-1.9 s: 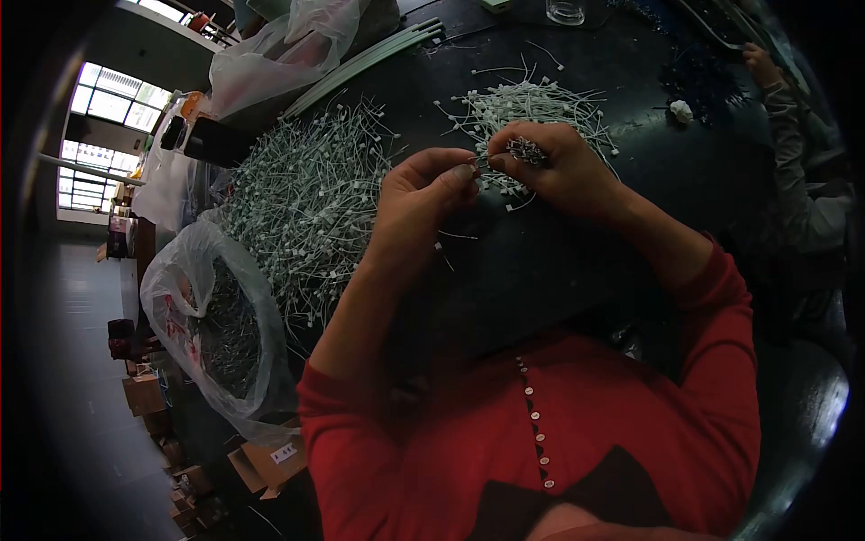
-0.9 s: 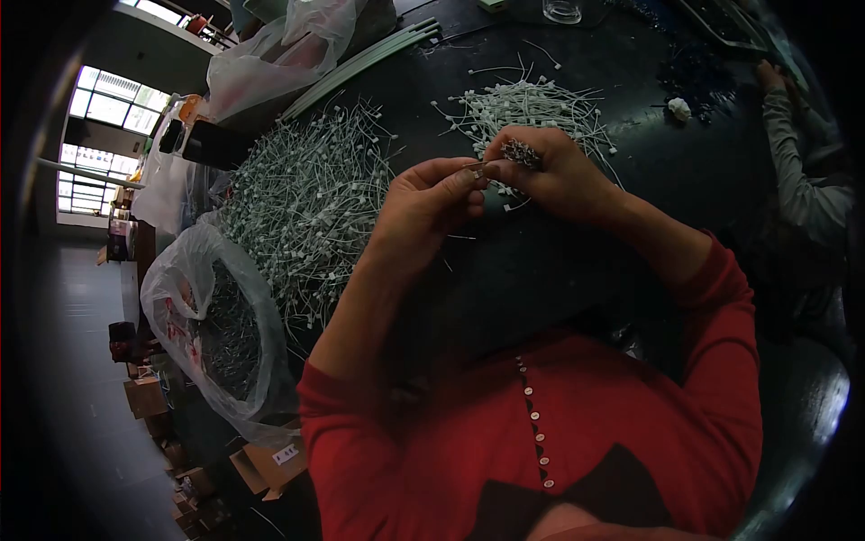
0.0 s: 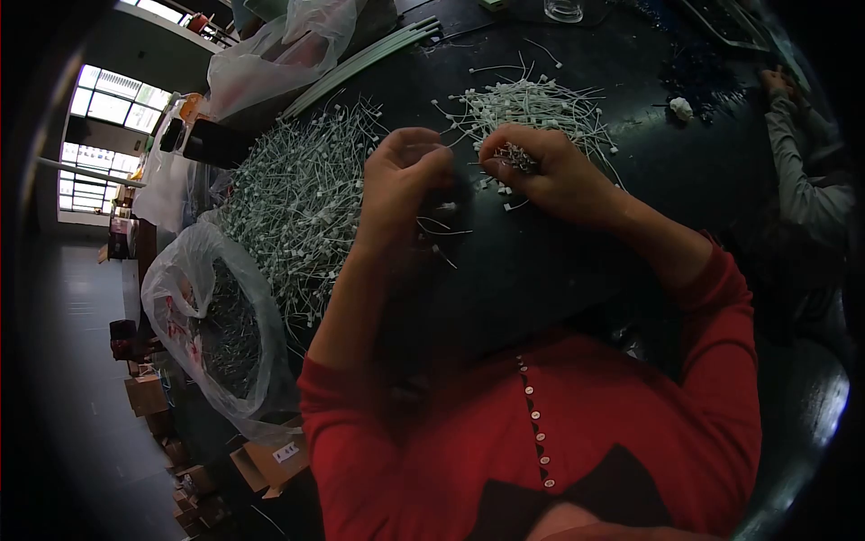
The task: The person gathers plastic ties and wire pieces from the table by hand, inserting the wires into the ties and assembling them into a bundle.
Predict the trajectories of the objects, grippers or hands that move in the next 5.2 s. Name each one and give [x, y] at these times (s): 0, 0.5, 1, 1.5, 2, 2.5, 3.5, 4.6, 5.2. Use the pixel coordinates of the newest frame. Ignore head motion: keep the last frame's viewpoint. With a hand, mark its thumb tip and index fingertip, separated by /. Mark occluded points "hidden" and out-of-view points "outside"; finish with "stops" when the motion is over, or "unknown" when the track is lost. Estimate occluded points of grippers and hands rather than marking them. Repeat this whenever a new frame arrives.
bundle of metal wire pieces: [515, 158] [512, 160] [511, 167] [517, 153] [514, 129] [514, 148] [516, 148] [529, 116] [524, 108]
white plastic tie: [450, 145] [474, 162] [478, 164] [471, 166] hidden hidden hidden hidden hidden
left hand: [451, 152]/[445, 147] [463, 161]/[468, 152] [465, 162]/[473, 155] [456, 164]/[462, 158] [483, 185]/[480, 171] [465, 164]/[465, 157] [463, 161]/[466, 148] [432, 159]/[440, 150] [492, 171]/[494, 163]
right hand: [486, 169]/[489, 163] [494, 167]/[492, 152] [497, 173]/[492, 159] [494, 166]/[497, 160] [500, 144]/[506, 148] [492, 172]/[501, 170] [497, 161]/[501, 160] [500, 139]/[504, 148] [509, 120]/[514, 137]

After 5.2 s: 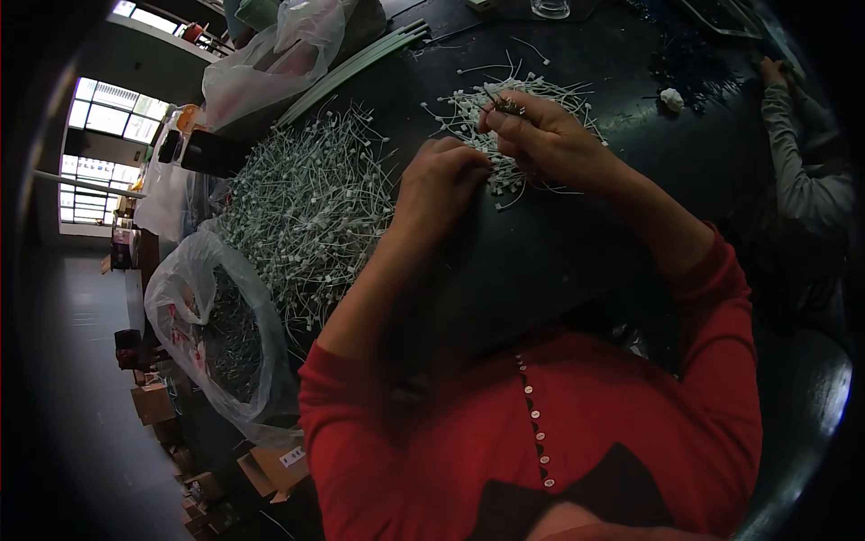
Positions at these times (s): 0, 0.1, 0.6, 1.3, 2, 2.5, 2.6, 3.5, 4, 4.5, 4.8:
bundle of metal wire pieces: [507, 107] [504, 116] [501, 144] [493, 157] [490, 160] [494, 162] [495, 162] [508, 116] [502, 150] stops
white plastic tie: hidden hidden [459, 169] [465, 173] [471, 178] [475, 180] [475, 180] hidden hidden hidden hidden
left hand: [481, 171]/[483, 163] [480, 168]/[481, 161] [447, 168]/[452, 165] [453, 179]/[459, 166] [459, 179]/[468, 171] [459, 180]/[470, 170] [460, 181]/[471, 171] [495, 189]/[491, 173] [458, 184]/[462, 179] [446, 174]/[458, 174] [445, 173]/[457, 176]
right hand: [492, 119]/[498, 136] [489, 126]/[492, 139] [481, 165]/[485, 165] [482, 179]/[489, 179] [482, 184]/[493, 182] [482, 182]/[494, 183] [481, 184]/[496, 183] [490, 130]/[491, 129] [487, 174]/[487, 169] [482, 171]/[485, 165] [483, 171]/[482, 162]

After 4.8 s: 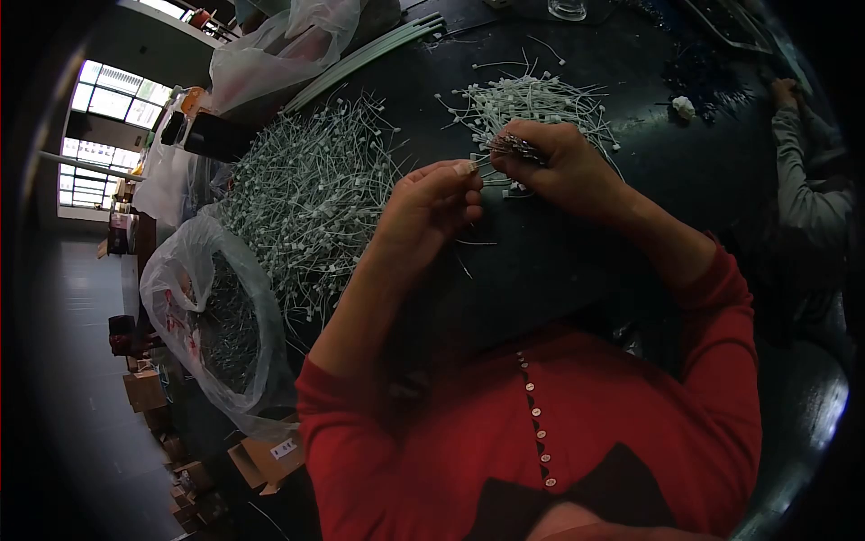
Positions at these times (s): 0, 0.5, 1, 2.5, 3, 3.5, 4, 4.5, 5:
bundle of metal wire pieces: [516, 149] [504, 174] [514, 160] [529, 107] [522, 133] [518, 151] [514, 150] stops
white plastic tie: hidden hidden hidden hidden [482, 158] [486, 171] stops
left hand: [461, 165]/[473, 169] [463, 168]/[474, 175] [470, 167]/[480, 169] [422, 173]/[421, 149] [474, 165]/[470, 157] [479, 176]/[484, 170] stops
right hand: [499, 166]/[499, 156] [512, 171]/[503, 158] [504, 175]/[502, 159] [516, 122]/[517, 134] [505, 156]/[506, 154] [500, 168]/[507, 164] [497, 167]/[499, 165] [490, 162]/[497, 168] [491, 172]/[500, 169]

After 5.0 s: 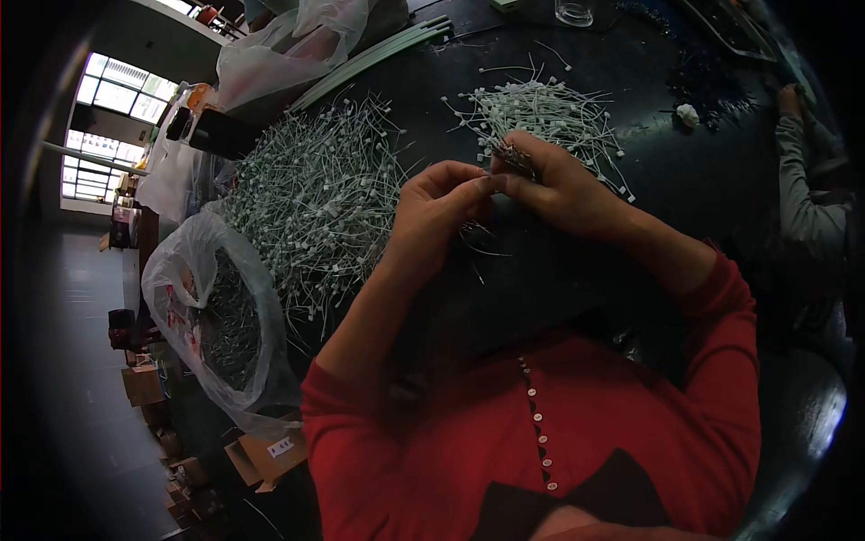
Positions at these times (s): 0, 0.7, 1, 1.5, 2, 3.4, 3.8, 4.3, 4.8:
right hand: [496, 177]/[505, 173] [501, 173]/[513, 173] [501, 173]/[516, 170] [501, 177]/[514, 171] [505, 182]/[514, 173] [504, 166]/[517, 173] [502, 171]/[520, 181] stops

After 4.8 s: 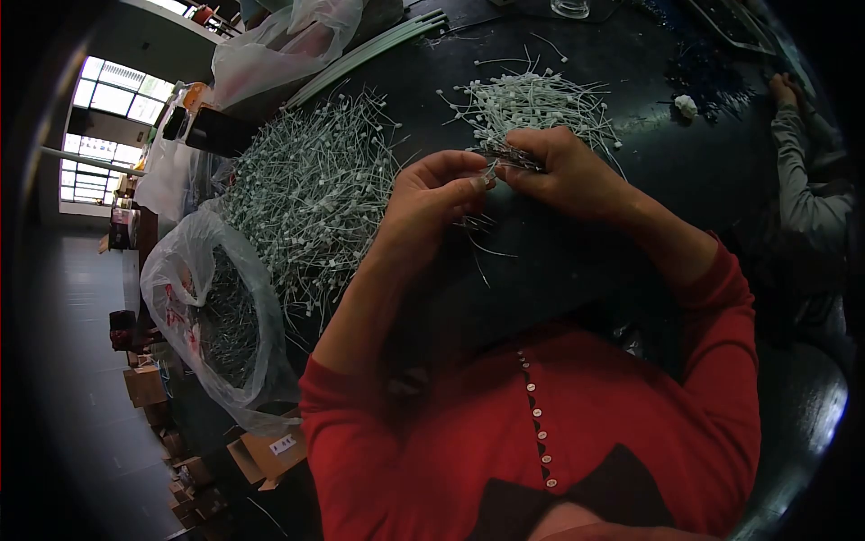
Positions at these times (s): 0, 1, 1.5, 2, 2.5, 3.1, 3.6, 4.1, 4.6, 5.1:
bundle of metal wire pieces: [515, 157] [526, 134] [532, 120] [533, 103] [521, 141] [519, 135] [517, 130] [527, 140] [526, 143] [528, 147]
white plastic tie: hidden hidden hidden hidden [476, 154] [488, 163] [491, 165] [487, 161] [488, 163] [494, 169]
left hand: [480, 181]/[480, 164] [454, 159]/[461, 152] [451, 180]/[458, 175] [443, 168]/[441, 152] [465, 151]/[458, 148] [479, 171]/[481, 167] [482, 167]/[484, 161] [477, 169]/[477, 158] [477, 168]/[480, 158] [482, 170]/[487, 161]
right hand: [501, 176]/[516, 172] [501, 150]/[515, 162] [503, 132]/[505, 158] [517, 108]/[514, 118] [500, 157]/[503, 162] [499, 157]/[506, 159] [498, 155]/[504, 161] [503, 161]/[504, 157] [501, 166]/[505, 162] [508, 168]/[511, 168]

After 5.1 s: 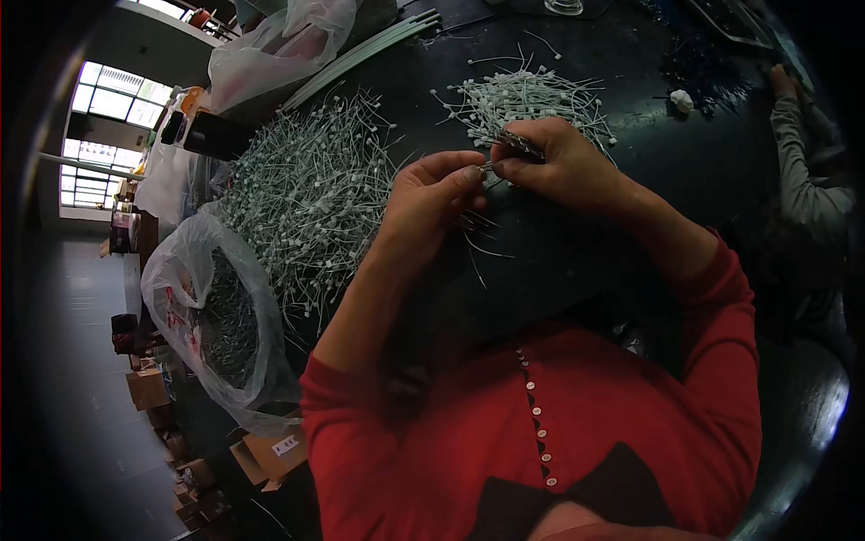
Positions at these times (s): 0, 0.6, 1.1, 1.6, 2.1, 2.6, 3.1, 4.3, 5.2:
bundle of metal wire pieces: [520, 145] [523, 131] [523, 137] [527, 109] [537, 87] [527, 128] [516, 162] [517, 149] [535, 95]
white plastic tie: [487, 168] [485, 162] [487, 166] [467, 158] hidden hidden hidden hidden hidden
white plastic tie: hidden hidden hidden hidden hidden [489, 161] [460, 143] [485, 167] hidden
left hand: [474, 169]/[480, 160] [469, 167]/[476, 156] [476, 167]/[482, 157] [434, 169]/[441, 162] [512, 184]/[509, 167] [468, 159]/[468, 153] [442, 148]/[440, 140] [473, 169]/[475, 156] [519, 190]/[521, 175]
right hand: [500, 166]/[503, 166] [499, 157]/[505, 161] [497, 165]/[503, 166] [504, 128]/[509, 137] [518, 95]/[518, 112] [502, 146]/[501, 144] [495, 172]/[489, 160] [496, 164]/[507, 162] [512, 103]/[510, 110]

